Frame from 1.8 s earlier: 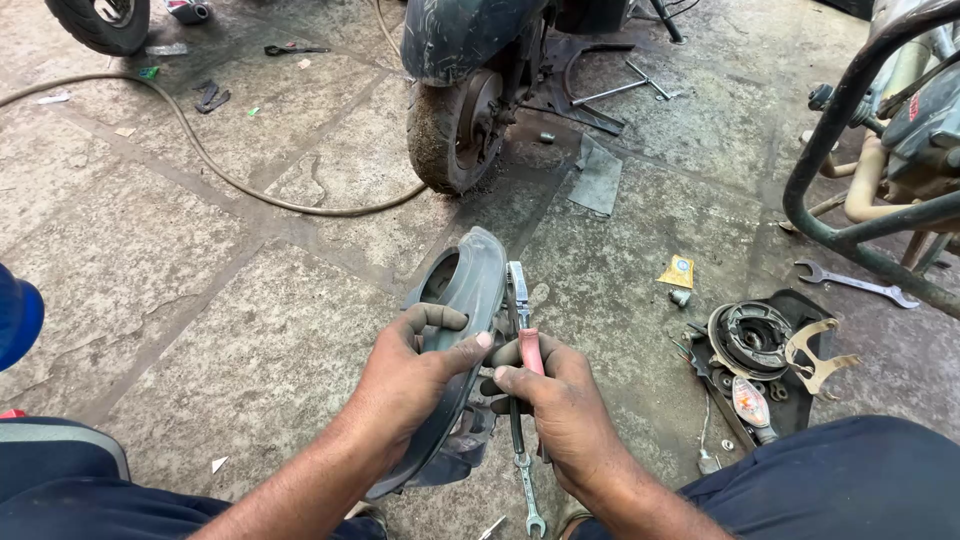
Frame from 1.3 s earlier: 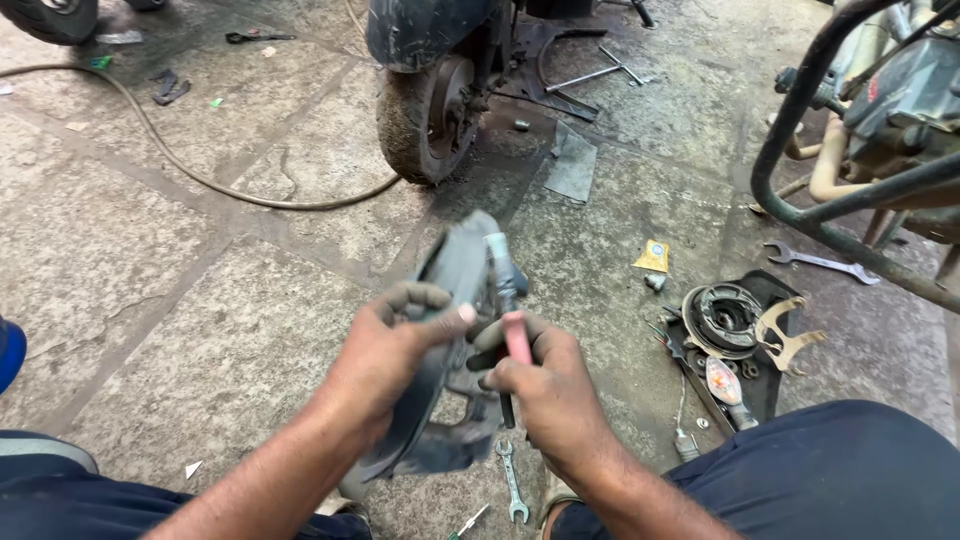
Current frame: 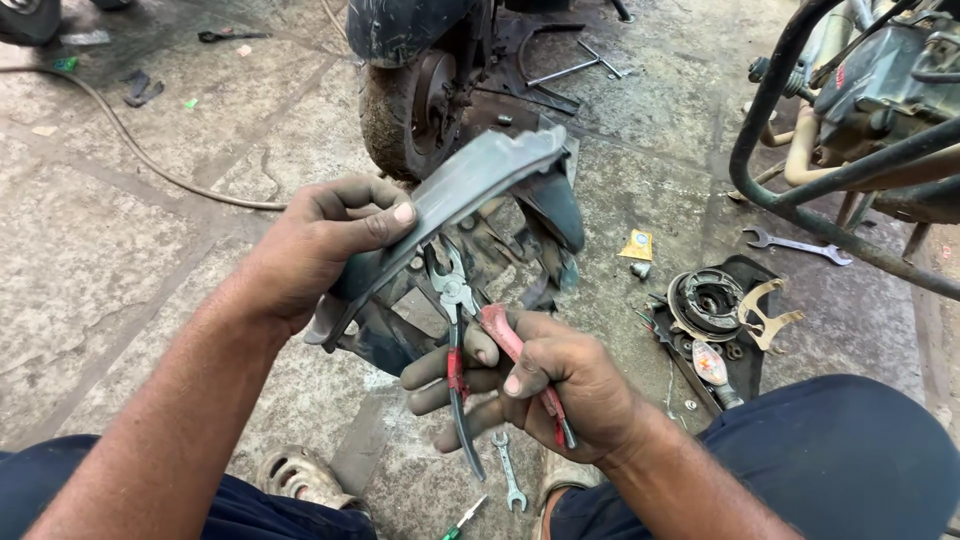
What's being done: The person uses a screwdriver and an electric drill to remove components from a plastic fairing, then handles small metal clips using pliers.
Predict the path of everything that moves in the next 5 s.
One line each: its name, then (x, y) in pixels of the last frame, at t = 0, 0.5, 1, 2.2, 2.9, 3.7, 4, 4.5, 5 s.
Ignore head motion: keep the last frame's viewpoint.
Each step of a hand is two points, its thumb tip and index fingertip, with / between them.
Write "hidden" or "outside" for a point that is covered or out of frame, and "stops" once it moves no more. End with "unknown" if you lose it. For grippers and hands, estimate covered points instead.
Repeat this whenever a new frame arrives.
grey plastic fairing with two round openings: (447, 240) (411, 236) (415, 224) (417, 225) (450, 332) (330, 272) (368, 302) (445, 346) (417, 329)
red-handled pliers: (477, 333) (495, 298) (486, 297) (525, 286) (522, 328) (518, 339) (482, 424) (476, 449) (469, 484)
green-handled screwdriver: (459, 526) (459, 526) (459, 526) (459, 526) (459, 526) (459, 526) (459, 526) (488, 469) (522, 402)
left hand: (404, 217)/(407, 214) (408, 211)/(396, 207) (423, 230)/(393, 174) (439, 266)/(455, 240) (416, 365)/(436, 369) (342, 306)/(306, 269) (337, 293)/(345, 281) (362, 316)/(385, 313) (364, 311)/(388, 314)
right hand: (528, 381)/(499, 356) (517, 351)/(472, 316) (508, 339)/(490, 314) (528, 274)/(513, 279) (493, 321)/(518, 316) (502, 350)/(504, 363) (495, 450)/(495, 441) outside (457, 538)/(441, 529)

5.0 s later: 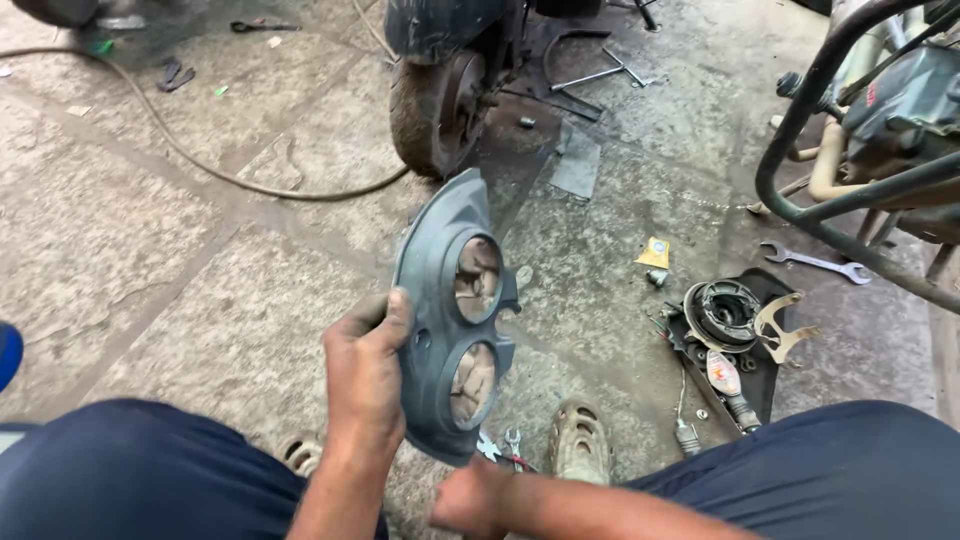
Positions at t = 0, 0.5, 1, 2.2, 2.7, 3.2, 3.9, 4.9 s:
grey plastic fairing with two round openings: (450, 318) (481, 286) (500, 227) (506, 243) (516, 247) (511, 251) (503, 252) (495, 253)
green-handled screwdriver: (534, 396) (583, 323) (528, 287) (507, 298) (516, 315) (516, 331) (505, 335) (526, 333)
left hand: (400, 299)/(423, 303) (436, 223)/(439, 254) (437, 158)/(459, 190) (449, 185)/(467, 232) (474, 209)/(481, 244) (487, 228)/(480, 243) (468, 232)/(459, 260) (459, 225)/(460, 260)
right hand: (471, 529)/(455, 519) (607, 326)/(598, 298) (580, 294)/(575, 256) (568, 295)/(554, 272) (548, 332)/(543, 291) (544, 333)/(530, 334) (521, 349)/(517, 307) (545, 331)/(509, 321)

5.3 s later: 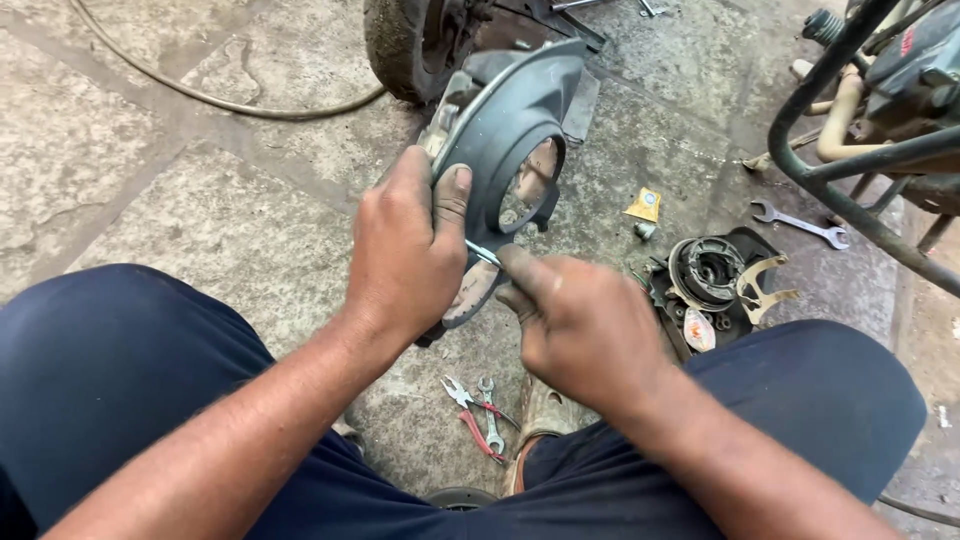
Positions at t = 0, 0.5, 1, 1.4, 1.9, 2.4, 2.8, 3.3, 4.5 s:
grey plastic fairing with two round openings: (495, 187) (521, 185) (471, 218) (500, 173) (498, 175) (501, 219) (488, 244) (476, 217) (498, 253)
green-handled screwdriver: (502, 266) (532, 312) (513, 286) (512, 293) (502, 266) (536, 297) (539, 286) (536, 263) (558, 249)
left hand: (460, 164)/(448, 191) (481, 167)/(461, 209) (450, 175)/(441, 188) (474, 178)/(460, 210) (459, 160)/(469, 165) (477, 186)/(500, 182) (458, 178)/(464, 204) (431, 170)/(442, 215) (493, 236)/(499, 166)
right hand: (513, 298)/(500, 255) (542, 282)/(490, 260) (503, 303)/(485, 255) (513, 303)/(481, 303) (519, 302)/(513, 260) (526, 304)/(518, 272) (522, 308)/(515, 259) (528, 300)/(524, 250) (548, 278)/(545, 239)

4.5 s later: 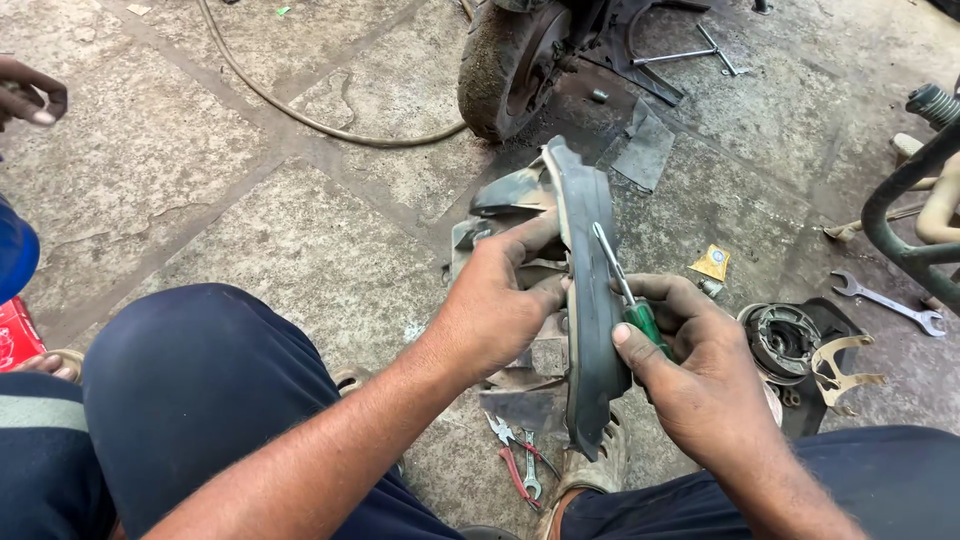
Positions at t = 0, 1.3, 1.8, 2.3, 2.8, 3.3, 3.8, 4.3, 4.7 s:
grey plastic fairing with two round openings: (573, 300) (599, 323) (602, 347) (592, 348) (640, 321) (585, 332) (594, 322) (580, 299) (568, 296)
green-handled screwdriver: (633, 305) (654, 289) (657, 302) (651, 333) (716, 346) (654, 313) (636, 321) (596, 328) (636, 306)
left hand: (573, 284)/(586, 218) outside (670, 115)/(622, 55) (431, 21)/outside outside (538, 211)/(486, 86) (580, 299)/(579, 296) (556, 308)/(545, 286) (562, 300)/(543, 280)
right hand: (620, 332)/(619, 293) (623, 305)/(631, 277) (621, 317)/(627, 289) (622, 358)/(632, 327) (645, 338)/(655, 313) (629, 338)/(633, 311) (610, 342)/(615, 307) (584, 338)/(586, 312) (615, 327)/(617, 298)

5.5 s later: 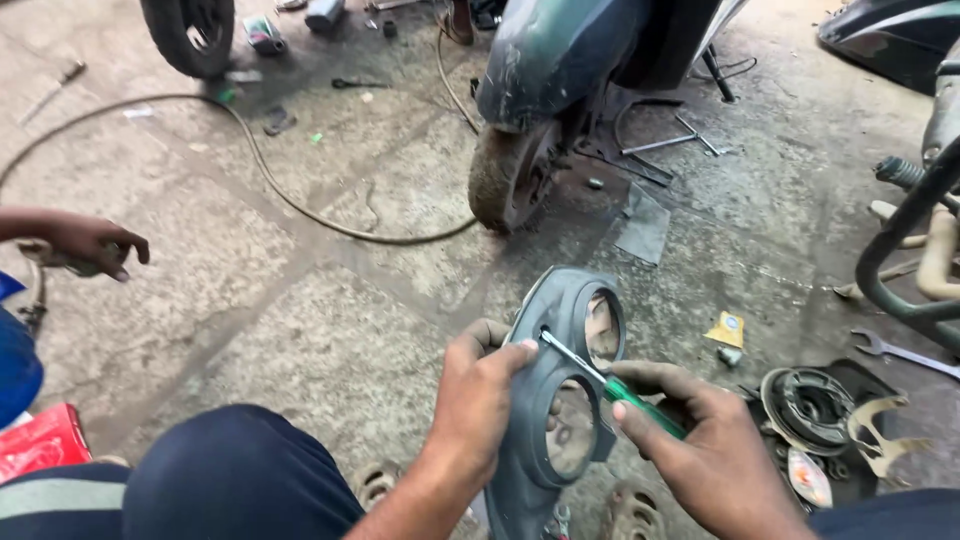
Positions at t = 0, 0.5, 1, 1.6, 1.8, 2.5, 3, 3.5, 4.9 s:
grey plastic fairing with two round openings: (552, 393) (569, 389) (549, 387) (559, 375) (558, 374) (564, 369) (565, 395) (554, 378) (595, 364)
green-handled screwdriver: (610, 386) (617, 399) (612, 389) (611, 394) (614, 390) (618, 409) (621, 428) (603, 402) (665, 438)
left hand: (526, 344)/(527, 348) (558, 344)/(526, 322) (529, 335)/(533, 310) (528, 330)/(537, 312) (529, 330)/(539, 313) (551, 356)/(547, 317) (553, 350)/(553, 331) (548, 352)/(544, 341) (590, 398)/(582, 344)
right hand: (614, 408)/(615, 370) (621, 427)/(619, 380) (617, 415)/(615, 378) (617, 422)/(618, 379) (619, 419)/(620, 377) (615, 434)/(607, 384) (629, 431)/(606, 415) (605, 435)/(603, 395) (677, 424)/(657, 402)

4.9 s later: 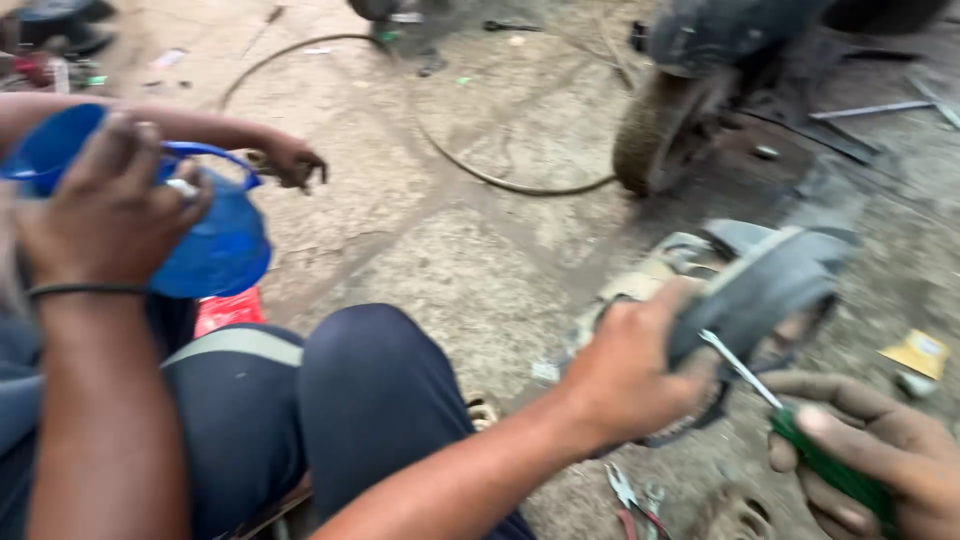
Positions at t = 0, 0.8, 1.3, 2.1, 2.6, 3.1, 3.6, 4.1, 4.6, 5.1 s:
grey plastic fairing with two round openings: (720, 322) (665, 309) (676, 303) (678, 298) (682, 287) (679, 282) (681, 274) (690, 266) (693, 270) (700, 290)
green-handled screwdriver: (785, 418) (724, 407) (721, 366) (693, 364) (720, 375) (719, 404) (716, 362) (728, 406) (729, 370) (738, 406)
left hand: (709, 358)/(705, 300) (658, 351)/(659, 283) (659, 342)/(655, 285) (651, 341)/(642, 281) (662, 355)/(660, 298) (658, 344)/(658, 287) (657, 341)/(655, 290) (666, 345)/(671, 274) (675, 351)/(674, 276) (679, 353)/(686, 295)
right hand: (806, 406)/(780, 379) (722, 417)/(689, 390) (705, 394)/(718, 343) (700, 407)/(688, 352) (727, 412)/(712, 358) (735, 402)/(685, 379) (721, 391)/(717, 349) (750, 422)/(692, 386) (744, 406)/(736, 353) (730, 411)/(709, 375)

